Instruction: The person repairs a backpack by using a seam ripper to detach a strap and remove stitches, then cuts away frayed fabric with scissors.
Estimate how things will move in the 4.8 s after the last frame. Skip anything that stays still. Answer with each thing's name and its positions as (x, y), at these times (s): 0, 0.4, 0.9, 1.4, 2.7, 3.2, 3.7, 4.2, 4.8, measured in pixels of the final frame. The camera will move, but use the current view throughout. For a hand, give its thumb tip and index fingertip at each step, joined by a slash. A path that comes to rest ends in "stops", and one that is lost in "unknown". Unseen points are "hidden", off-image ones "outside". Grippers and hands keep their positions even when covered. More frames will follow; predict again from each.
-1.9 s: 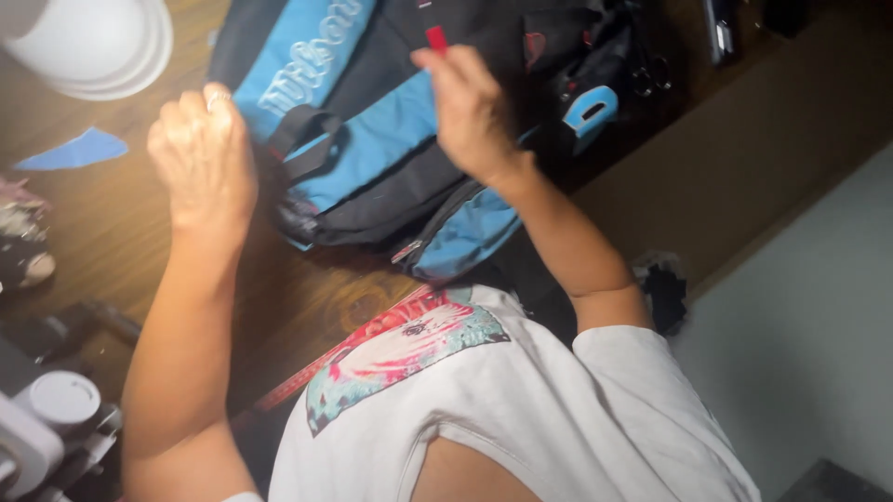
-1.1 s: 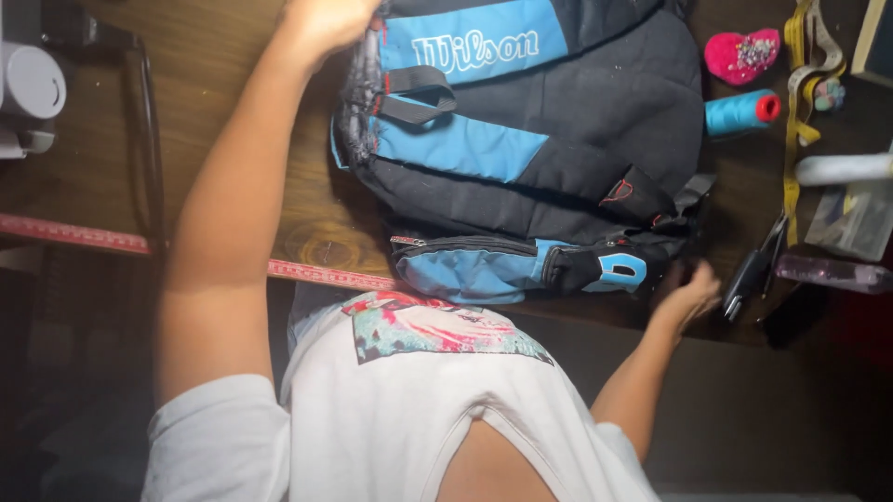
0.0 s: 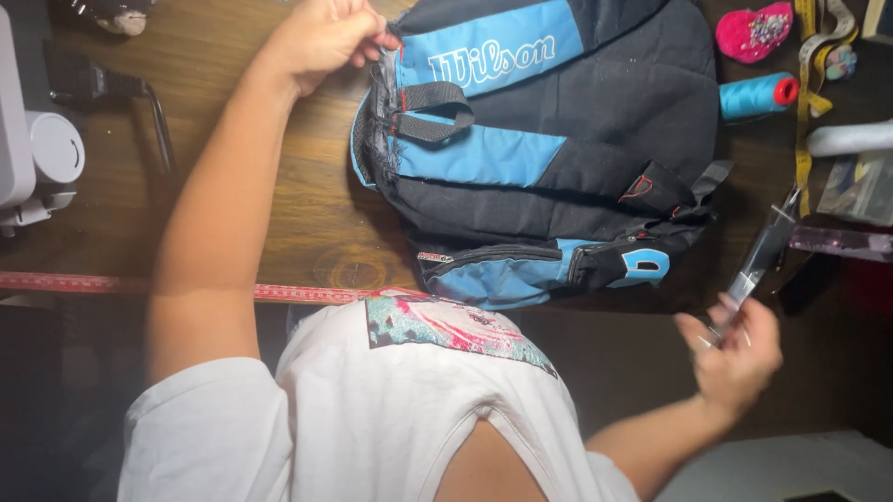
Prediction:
black and blue Wilson backpack: (541, 139) (547, 142) (546, 135) (545, 135) (540, 150) (542, 142) (529, 155) (538, 127) (536, 127)
metal scissors: (746, 279) (447, 117) (427, 96) (413, 85) (457, 139) (430, 136) (460, 185) (421, 146) (430, 143)
thin black fabric strip: hidden hidden hidden hidden (359, 213) (374, 175) (388, 138) (401, 102) (400, 99)
left hand: (376, 33)/(383, 44) (376, 34)/(374, 46) (379, 24)/(372, 46) (381, 37)/(377, 52) (366, 202)/(372, 191) (377, 143)/(349, 136) (337, 118)/(359, 131) (372, 89)/(406, 87) (370, 87)/(404, 89)
right hand: (684, 319)/(736, 297) (469, 156)/(441, 157) (430, 113)/(418, 126) (404, 102)/(410, 117) (434, 181)/(445, 159) (408, 160)/(428, 142) (485, 212)/(483, 191) (423, 212)/(448, 160) (431, 206)/(460, 161)

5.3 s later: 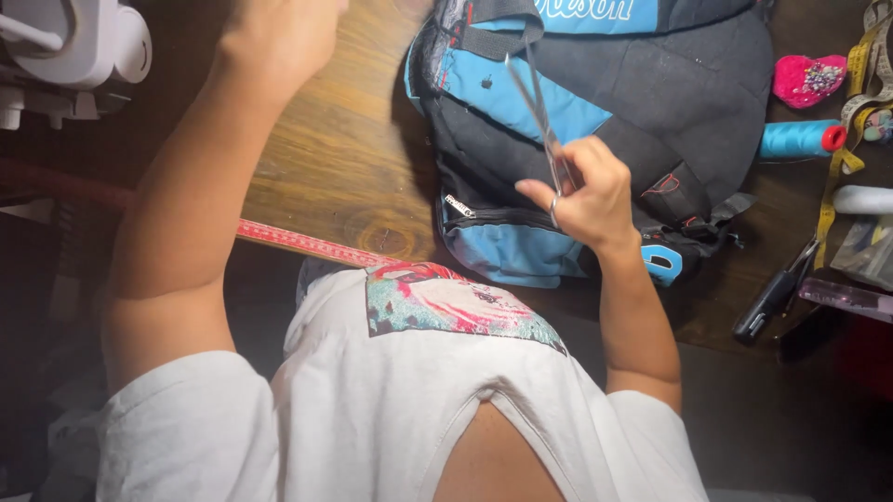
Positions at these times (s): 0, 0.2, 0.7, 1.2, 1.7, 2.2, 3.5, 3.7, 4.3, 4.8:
metal scissors: (548, 139) (554, 152) (526, 64) (526, 81) (504, 113) (493, 117) (468, 51) (466, 58) (532, 167) (566, 177)
thin black fabric strip: (374, 102) (334, 118) (334, 118) (334, 118) (334, 118) (334, 118) (334, 118) (334, 118) (328, 114) hidden
right hand: (515, 186)/(551, 164) (525, 192)/(559, 170) (484, 102)/(504, 92) (464, 132)/(488, 111) (470, 170)/(507, 139) (466, 170)/(513, 133) (450, 116)/(488, 83) (468, 111)/(494, 84) (505, 206)/(539, 179) (527, 218)/(564, 201)

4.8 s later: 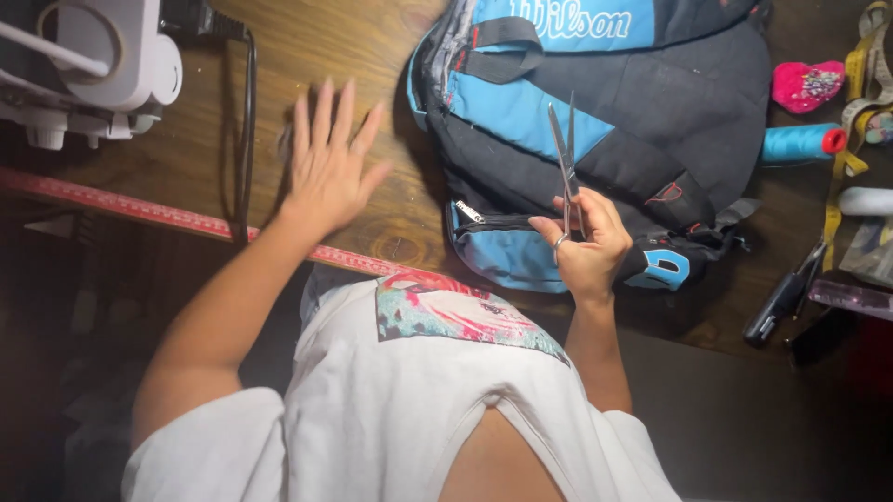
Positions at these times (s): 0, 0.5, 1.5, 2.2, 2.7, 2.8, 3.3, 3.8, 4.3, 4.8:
metal scissors: (569, 174) (655, 138) outside hidden hidden hidden outside hidden hidden hidden
wide blue fabric scrap: hidden hidden (281, 36) (281, 36) (281, 36) (272, 34) (311, 64) (384, 140) (350, 167) (554, 379)
narrow blue fabric scrap: hidden hidden outside outside outside outside (336, 54) (365, 114) (338, 152) (566, 372)
thin black fabric strip: hidden hidden (266, 87) (266, 87) (266, 87) (266, 87) (310, 132) (356, 178) hidden hidden
left hand: (389, 162)/(378, 98) (367, 53)/(343, 10) outside outside (413, 66)/(357, 2) (403, 89)/(329, 27) (309, 153)/(310, 138) (288, 153)/(287, 102) (296, 146)/(309, 120) (426, 171)/(402, 113)
right hand: (533, 218)/(568, 200) (606, 179)/(643, 179) outside outside outside outside (304, 112)/(278, 69) (364, 183)/(356, 154) (348, 180)/(358, 192) (556, 379)/(563, 368)

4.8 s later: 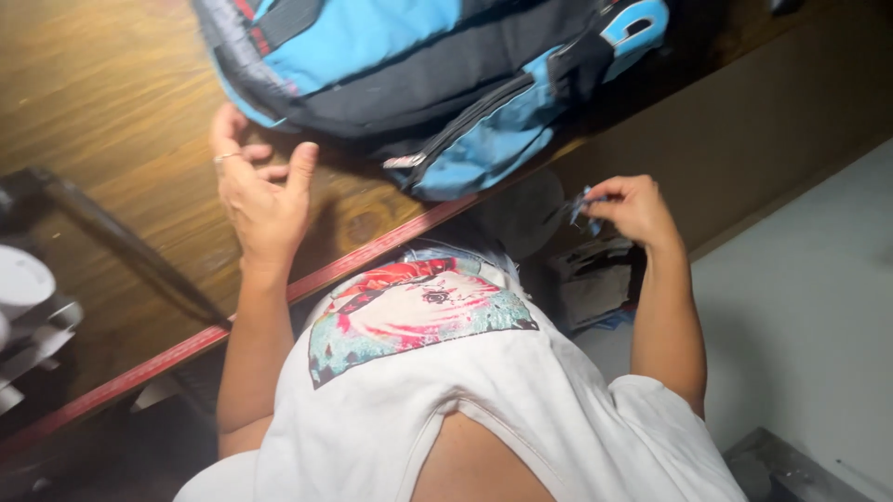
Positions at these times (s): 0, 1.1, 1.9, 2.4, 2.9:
black and blue Wilson backpack: (433, 56) (433, 38) outside outside outside
left hand: (302, 142)/(227, 111) (300, 99)/(282, 119) (225, 88)/(250, 53) (259, 103)/(268, 61) (281, 67)/(260, 81)
right hand: (586, 212)/(587, 198) outside (788, 19)/(814, 2) (319, 66)/outside (290, 23)/(268, 19)

